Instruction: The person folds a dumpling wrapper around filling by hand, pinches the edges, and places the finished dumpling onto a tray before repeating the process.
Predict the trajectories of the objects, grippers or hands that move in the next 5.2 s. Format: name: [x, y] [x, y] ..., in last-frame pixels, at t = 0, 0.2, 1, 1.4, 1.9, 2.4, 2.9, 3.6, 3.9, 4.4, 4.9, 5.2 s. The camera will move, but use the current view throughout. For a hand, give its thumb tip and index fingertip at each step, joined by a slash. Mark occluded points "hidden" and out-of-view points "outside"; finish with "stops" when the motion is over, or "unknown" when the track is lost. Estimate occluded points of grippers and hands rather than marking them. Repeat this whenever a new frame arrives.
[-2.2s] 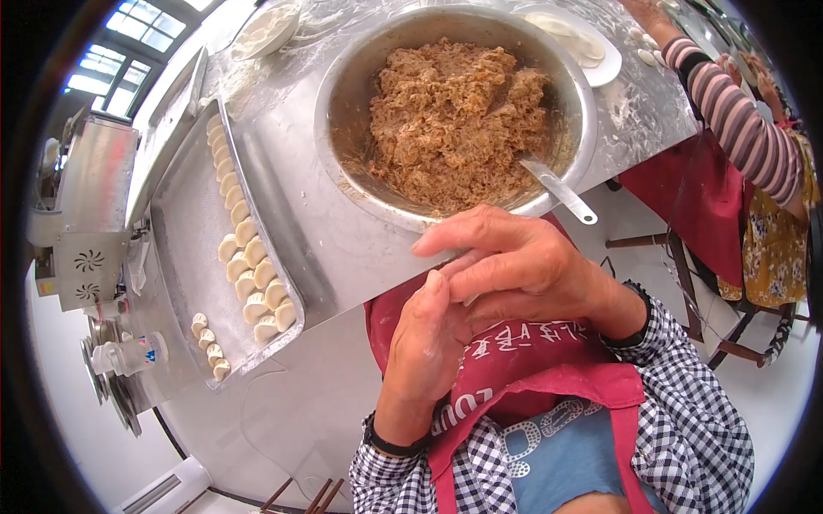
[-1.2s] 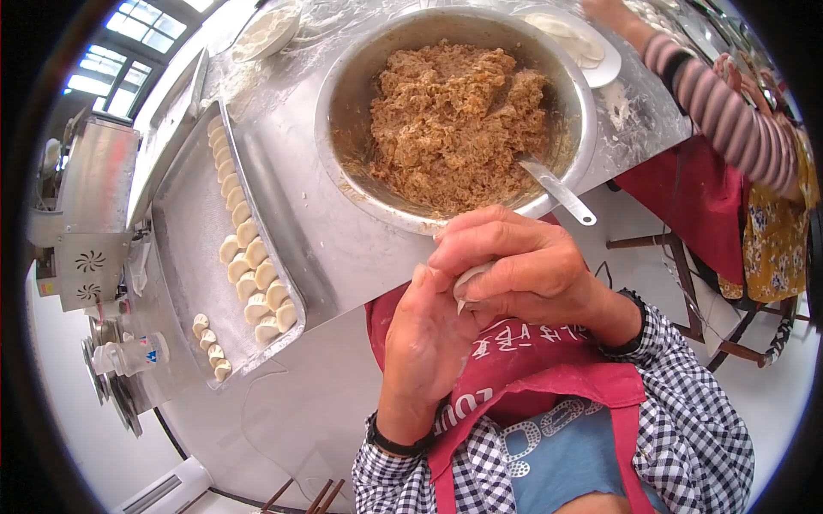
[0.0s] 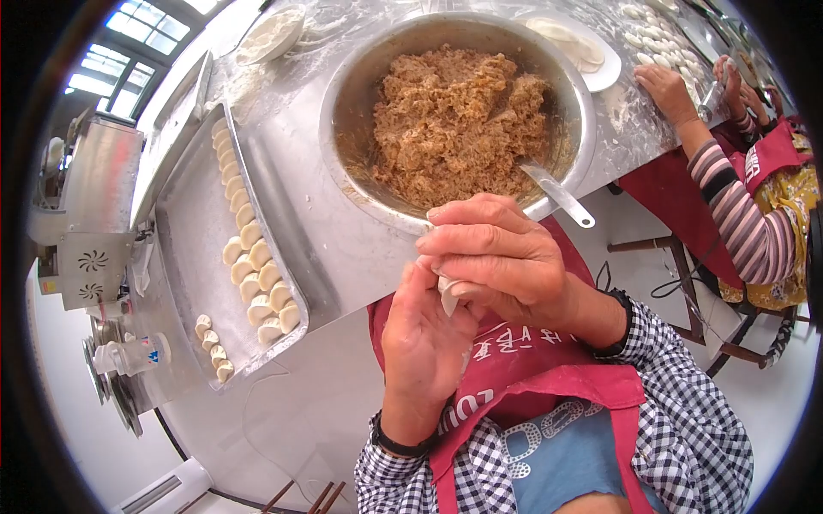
pleated crescent dumpling: [451, 290] [461, 287] [195, 329] [187, 261] [224, 224] [233, 229] stops
left hand: [402, 265]/[453, 238] [394, 270]/[453, 245] [192, 332]/[188, 306] [187, 259]/[186, 245] [222, 227]/[225, 216] [230, 232]/[231, 221] [228, 250]/[216, 236] [230, 255]/[221, 233] [227, 254]/[222, 235] [225, 242]/[226, 236] [224, 238]/[224, 232] [214, 244]/[214, 239]
right hand: [454, 293]/[449, 264] [452, 306]/[447, 249] [437, 320]/[419, 303] [447, 320]/[435, 309] [449, 305]/[433, 295] [447, 306]/[432, 296] [446, 307]/[434, 298] [447, 309]/[436, 301] [451, 307]/[440, 298] [462, 298]/[457, 290] [462, 298]/[456, 287] [579, 322]/[572, 317]

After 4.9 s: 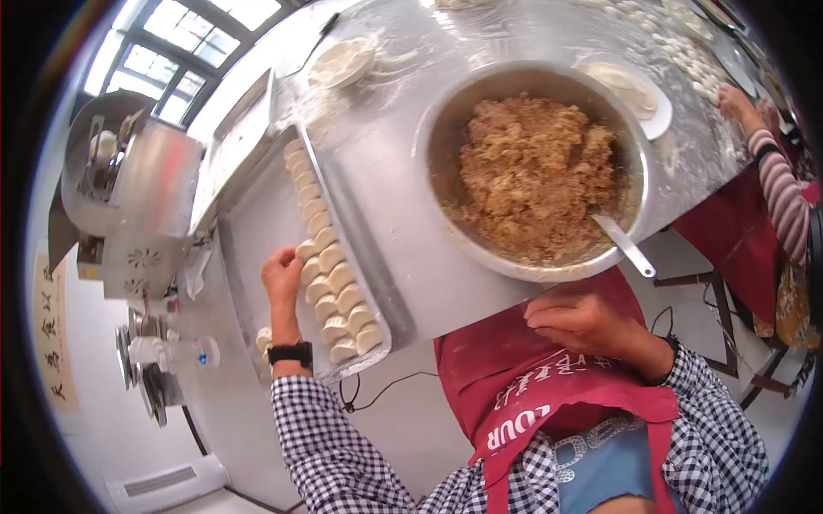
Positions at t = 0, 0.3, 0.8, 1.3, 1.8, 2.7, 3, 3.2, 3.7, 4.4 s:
round dumpling wrapper: hidden hidden [617, 73] [612, 75] [645, 77] [539, 293] [522, 330] [505, 332] [507, 326] [513, 316]
flat metal filling spatula: [624, 244] [624, 244] [624, 244] [624, 244] [624, 244] [610, 230] [617, 220] [617, 200] [579, 210] [594, 228]
left hand: [296, 257]/[296, 251] [287, 261]/[286, 256] [335, 343]/[337, 321] [441, 362]/[445, 342] [482, 335]/[491, 311] [527, 285]/[518, 245] [511, 312]/[508, 293] [496, 318]/[493, 302] [493, 314]/[494, 298] [493, 307]/[495, 291]
right hand: [539, 330]/[536, 320] [641, 350]/[636, 346] [639, 96]/[637, 89] [617, 83]/[616, 83] [660, 67]/[652, 65] [636, 268]/[631, 256] [626, 232]/[624, 219] [638, 206]/[638, 196] [611, 217]/[606, 205] [606, 226]/[601, 217]

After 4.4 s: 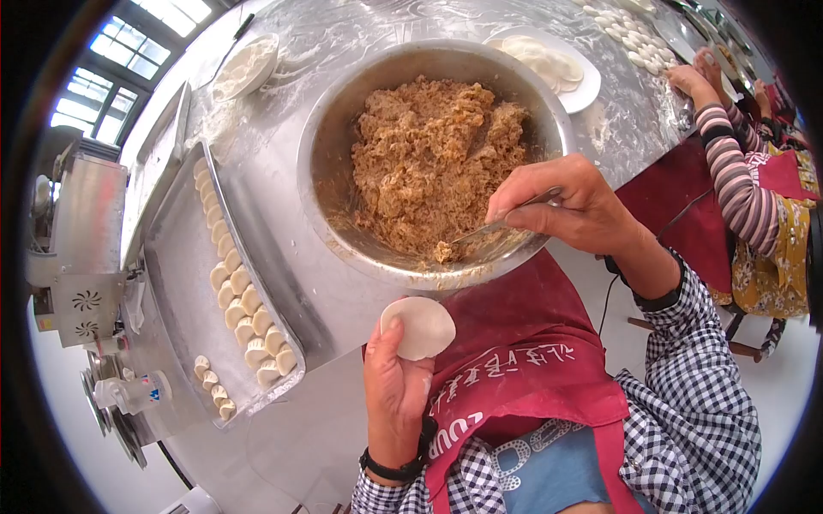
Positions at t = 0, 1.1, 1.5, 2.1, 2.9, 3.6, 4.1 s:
round dumpling wrapper: [418, 328] [400, 319] [402, 324] [422, 314] [421, 319] [432, 317] [437, 316]
flat metal filling spatula: [498, 224] [431, 327] [425, 333] [507, 248] [490, 290] [511, 268] [476, 319]
left hand: [394, 320]/[400, 299] [366, 318]/[387, 293] [361, 323]/[388, 294] [380, 308]/[405, 280] [378, 312]/[403, 284] [389, 304]/[417, 277] [394, 299]/[423, 274]
right hand: [509, 223]/[502, 213] [489, 369]/[479, 361] [486, 371]/[477, 367] [537, 250]/[533, 239] [562, 287]/[551, 275] [569, 281]/[565, 271] [537, 349]/[538, 341]

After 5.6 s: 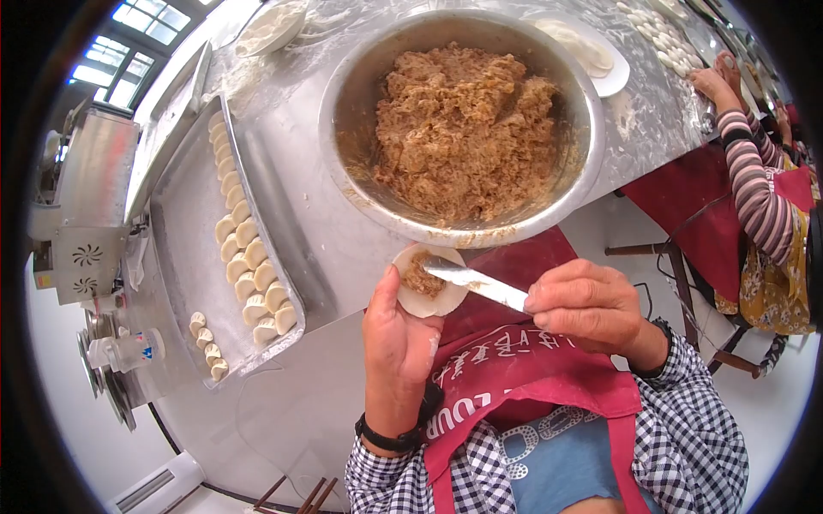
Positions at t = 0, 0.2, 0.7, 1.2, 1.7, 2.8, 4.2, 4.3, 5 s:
round dumpling wrapper: [430, 280] [434, 281] [432, 278] [439, 290] [433, 300] [453, 330] [433, 327] stops
flat metal filling spatula: [484, 285] [478, 287] [475, 298] [496, 286] [561, 203] stops
left hand: [389, 267]/[419, 244] [393, 269]/[424, 246] [388, 266]/[419, 245] [394, 268]/[427, 255] [388, 275]/[417, 261] [482, 359]/[468, 285] [469, 325]/[442, 288] [468, 324]/[442, 290] [462, 319]/[428, 266]
right hand: [545, 327]/[542, 315] [533, 325]/[530, 313] [541, 328]/[538, 317] [562, 264]/[546, 259] [624, 204]/[616, 191] [476, 341]/[483, 325] [459, 324]/[468, 301] [458, 326]/[469, 307] [456, 319]/[463, 298]

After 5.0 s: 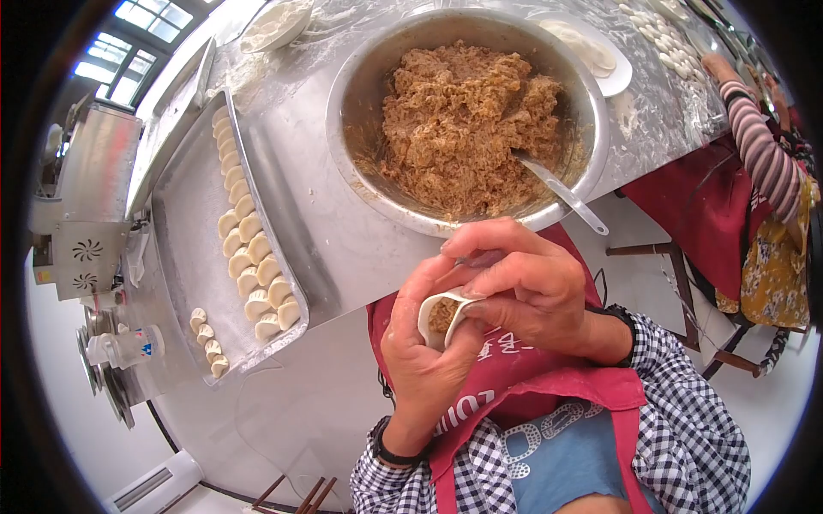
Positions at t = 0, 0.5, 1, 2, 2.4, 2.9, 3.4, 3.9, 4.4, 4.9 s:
round dumpling wrapper: [445, 316] [446, 313] [452, 316] [460, 305] [448, 298] [453, 305] [451, 293] [456, 304] [456, 295] [456, 303]
left hand: [470, 312]/[437, 259] [478, 311]/[449, 264] [472, 318]/[451, 259] [464, 319]/[454, 265] [464, 309]/[451, 260] stops
right hand: [466, 310]/[473, 289] [469, 305]/[476, 286] [468, 316]/[474, 293] [466, 313]/[471, 282] [468, 307]/[475, 289] [469, 305]/[475, 291] [466, 305]/[472, 290] [470, 298]/[475, 286] [467, 306]/[472, 286] [472, 293]/[478, 284]

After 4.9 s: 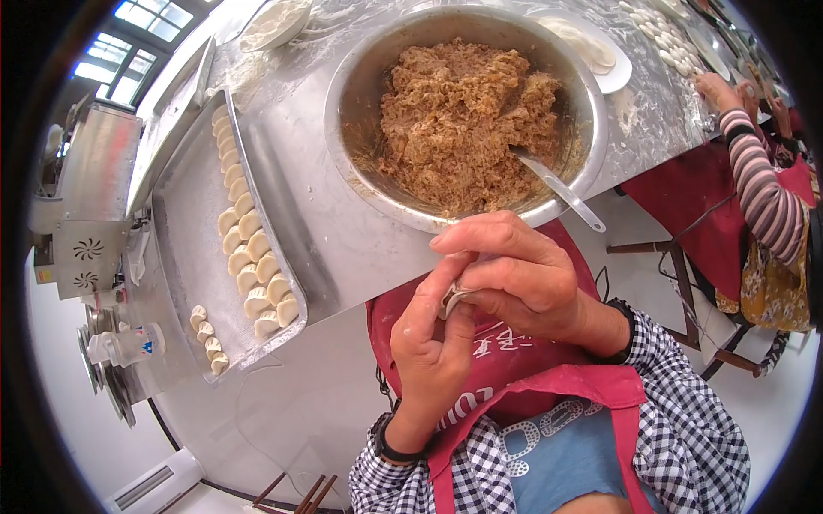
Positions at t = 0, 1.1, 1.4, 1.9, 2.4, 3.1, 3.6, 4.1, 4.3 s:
round dumpling wrapper: [453, 299] [452, 296] [453, 296] [451, 293] [460, 298] [466, 293] [479, 308] [478, 303] [492, 314]
left hand: [470, 300]/[449, 252] [469, 297]/[449, 248] [469, 295]/[445, 244] [463, 298]/[443, 253] [461, 300]/[438, 243] [442, 291]/[471, 260] [409, 281]/[474, 266] [413, 287]/[472, 264] [415, 285]/[476, 262]
right hand: [468, 290]/[474, 280] [462, 298]/[465, 279] [463, 299]/[465, 275] [464, 296]/[467, 278] [466, 297]/[467, 278] [467, 303]/[471, 284] [475, 306]/[470, 289] stops

